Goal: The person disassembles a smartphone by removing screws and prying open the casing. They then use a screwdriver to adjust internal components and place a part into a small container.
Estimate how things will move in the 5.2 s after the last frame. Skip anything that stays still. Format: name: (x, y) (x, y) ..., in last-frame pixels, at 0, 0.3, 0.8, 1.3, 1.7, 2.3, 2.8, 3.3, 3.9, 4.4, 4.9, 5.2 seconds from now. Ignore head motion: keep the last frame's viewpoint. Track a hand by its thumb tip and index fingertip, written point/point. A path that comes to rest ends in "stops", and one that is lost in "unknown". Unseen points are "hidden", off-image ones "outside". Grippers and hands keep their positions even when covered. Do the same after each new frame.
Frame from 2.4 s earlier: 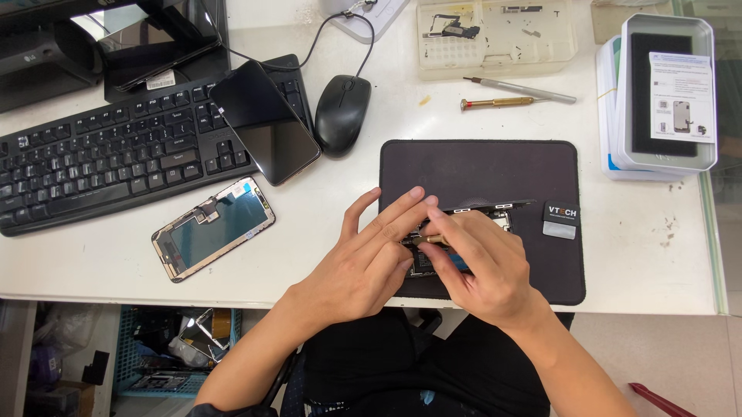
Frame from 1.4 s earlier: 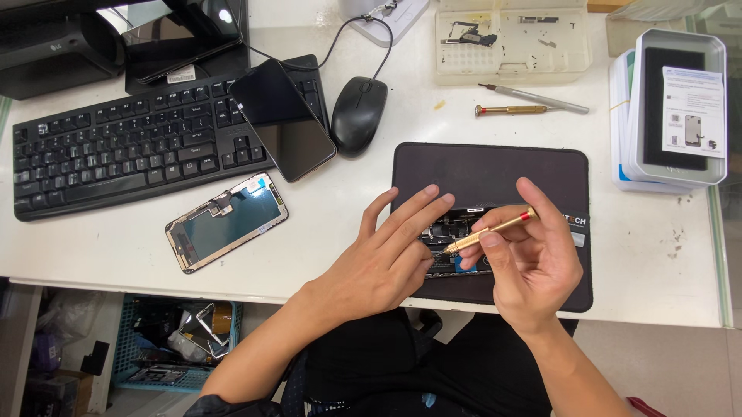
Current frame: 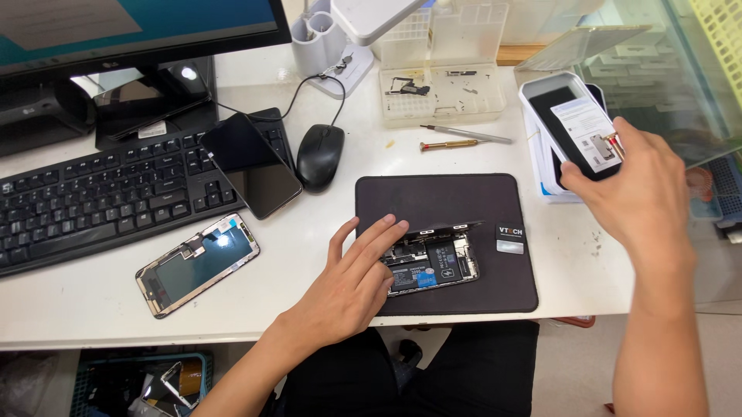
gold screwdriver with red collar: (616, 146) (517, 174) (486, 166) (490, 182) (491, 194) (609, 304) (594, 259) (571, 141) (448, 153) (505, 224) stops
white tin tray with instruction sheet: (573, 127) (472, 174) (456, 181) (455, 179) (454, 182) (578, 261) (593, 232) (599, 244) stops
tin lid with black foam lining: (594, 98) (594, 98) (594, 98) (594, 98) (594, 98) (594, 98) (594, 98) (577, 113) (413, 174) stops
left hand: (390, 282)/(381, 283) (390, 284)/(381, 284) (390, 283)/(381, 284) (390, 284)/(381, 284) (390, 282)/(381, 283) (390, 279)/(383, 280) (388, 280)/(384, 279) (389, 279)/(383, 280) (387, 283)/(379, 281) (386, 285)/(377, 286) (382, 193)/(385, 186) (395, 184)/(399, 179)
right hand: (563, 169)/(622, 122) (501, 219)/(493, 164) (472, 200)/(476, 165) (478, 207)/(483, 184) (472, 230)/(472, 173) (558, 306)/(610, 280) (554, 257)/(610, 255) (534, 152)/(600, 135) (440, 212)/(418, 137) (468, 235)/(462, 224) (473, 240)/(465, 227) (474, 238)/(466, 229)

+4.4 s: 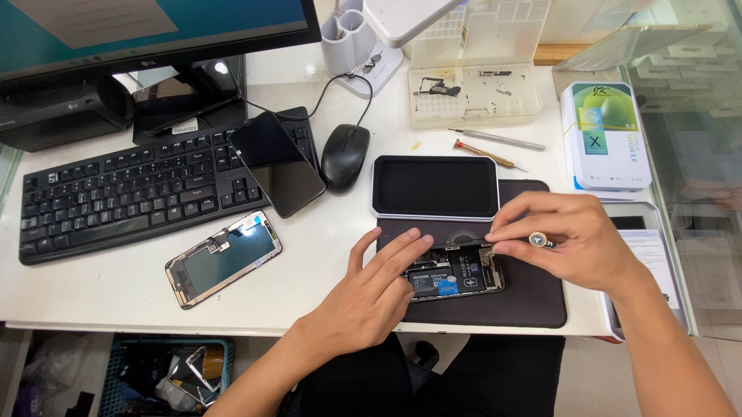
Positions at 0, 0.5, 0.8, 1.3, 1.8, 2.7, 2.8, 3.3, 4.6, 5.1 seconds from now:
gold screwdriver with red collar: (541, 241) (541, 251) (542, 246) (540, 240) (537, 235) (479, 281) (476, 285) (464, 287) stops
left hand: (411, 295)/(402, 295) (412, 200)/(415, 194) (425, 190)/(429, 185) (423, 187)/(426, 188) (428, 259)/(431, 206) (426, 309)/(428, 235) (427, 308)/(426, 234) (426, 310)/(427, 234) (426, 312)/(428, 274) (426, 314)/(422, 282)
right hand: (500, 250)/(494, 238) (505, 255)/(497, 241) (506, 253)/(499, 243) (502, 247)/(495, 238) (502, 233)/(499, 220) (470, 271)/(465, 257) (473, 279)/(464, 259) (473, 273)/(460, 259) (472, 266)/(468, 260) (473, 267)/(471, 261)

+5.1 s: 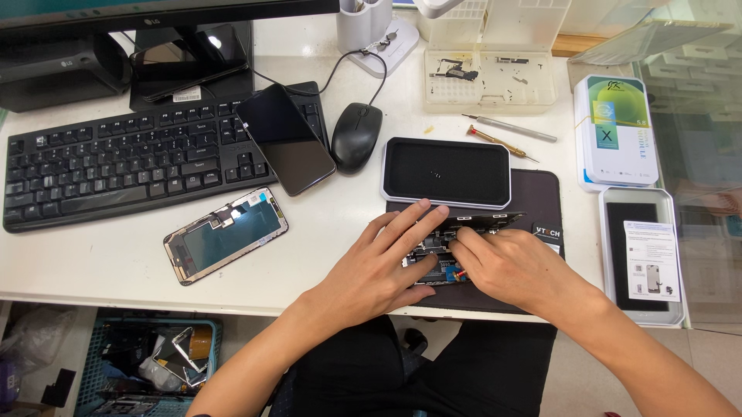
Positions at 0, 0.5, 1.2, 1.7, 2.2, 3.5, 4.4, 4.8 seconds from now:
gold screwdriver with red collar: (461, 273) (463, 276) (462, 274) (465, 274) (467, 271) (435, 276) (437, 277) (447, 288)
left hand: (430, 298)/(427, 267) (434, 291)/(436, 263) (433, 291)/(435, 264) (435, 291)/(437, 263) (437, 293)/(438, 264) (427, 297)/(423, 251) stops
right hand: (476, 253)/(474, 248) (475, 253)/(472, 247) (476, 253)/(472, 245) (475, 255)/(469, 245) (470, 261)/(470, 247) (426, 263)/(429, 248) (428, 260)/(424, 245) (436, 260)/(437, 257)

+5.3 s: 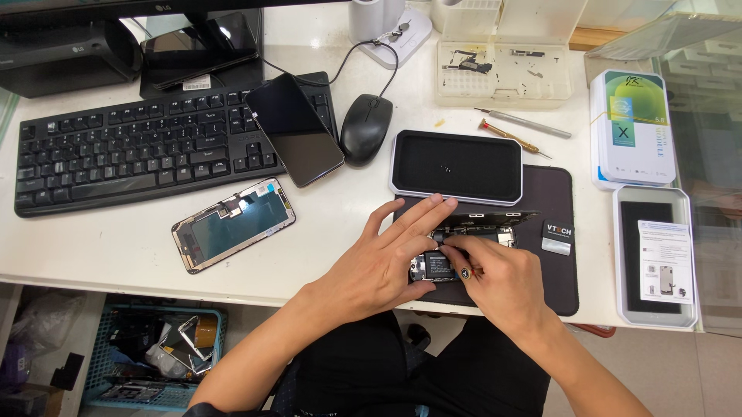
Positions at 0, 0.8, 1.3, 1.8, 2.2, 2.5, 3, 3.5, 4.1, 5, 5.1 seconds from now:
gold screwdriver with red collar: (468, 273) (527, 162) (476, 308) (499, 292) (465, 294) (455, 293) (453, 294) (460, 288) (459, 291) (474, 268) (473, 268)
left hand: (433, 290)/(433, 248) (434, 293)/(433, 253) (431, 290)/(438, 234) (431, 291)/(436, 232) (431, 290)/(438, 232) (432, 292)/(438, 233) (430, 294)/(437, 232) (431, 290)/(438, 230) (432, 291)/(438, 227) stops
right hand: (447, 253)/(450, 244) (504, 173)/(509, 165) (469, 274)/(452, 253) (475, 261)/(472, 247) (452, 264)/(440, 249) (445, 265)/(441, 255) (443, 269)/(449, 269) (448, 260)/(446, 259) (454, 274)/(460, 269) (455, 250)/(456, 241) (456, 249)/(457, 242)

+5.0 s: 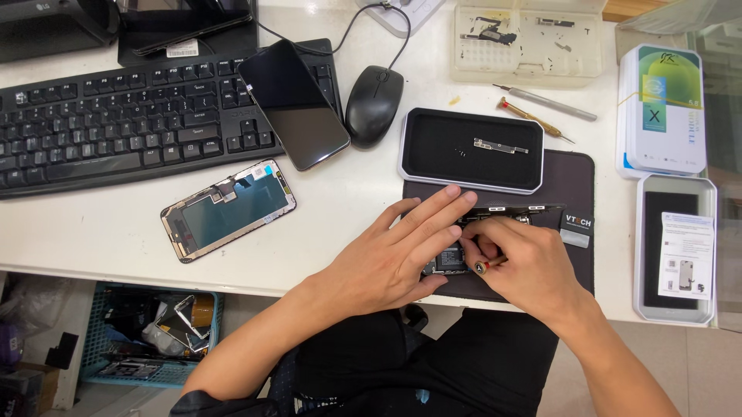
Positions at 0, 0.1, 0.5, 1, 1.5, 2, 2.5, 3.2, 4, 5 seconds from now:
gold screwdriver with red collar: (486, 265) (485, 264) (499, 270) (492, 267) (489, 267) (468, 265) stops
left hand: (444, 286)/(460, 227) (444, 285)/(460, 226) (443, 287)/(457, 227) (442, 288)/(456, 230) (443, 288)/(457, 229) (443, 288)/(457, 228) (443, 288)/(456, 227) (442, 287)/(458, 227) (443, 287)/(457, 226) (439, 290)/(439, 251)
right hand: (466, 244)/(469, 235) (468, 243)/(469, 237) (479, 249)/(474, 235) (475, 250)/(473, 235) (473, 247)/(476, 233) (455, 251)/(467, 249) (457, 254)/(463, 247) (458, 256)/(461, 241) (441, 255)/(459, 255) (460, 255)/(451, 241)

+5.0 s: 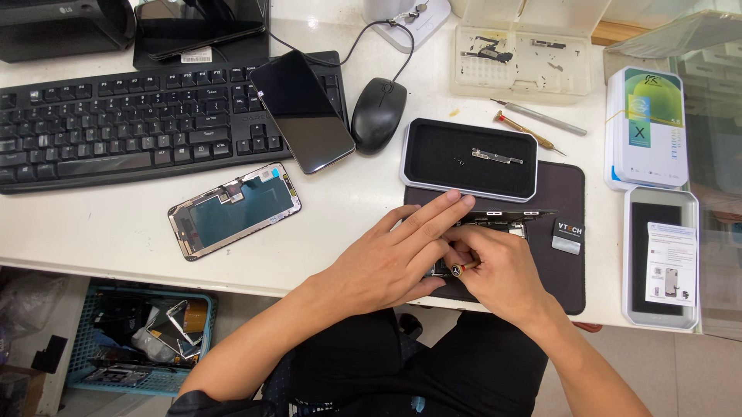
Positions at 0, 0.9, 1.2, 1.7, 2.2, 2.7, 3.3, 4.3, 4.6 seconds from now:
gold screwdriver with red collar: (461, 269) (461, 267) (462, 265) (464, 267) (467, 266) (508, 272) (492, 266) (510, 278) (502, 274)
left hand: (439, 289)/(440, 251) (438, 290)/(445, 241) (437, 291)/(423, 257) (437, 289)/(420, 262) (439, 288)/(420, 264) (439, 286)/(455, 227) (440, 287)/(458, 221) stops
right hand: (458, 257)/(450, 243) (451, 256)/(449, 243) (444, 251)/(449, 241) (444, 250)/(451, 244) (447, 247)/(456, 241) (489, 248)/(491, 237) (496, 256)/(483, 231) (490, 259)/(477, 248) (485, 256)/(476, 247)

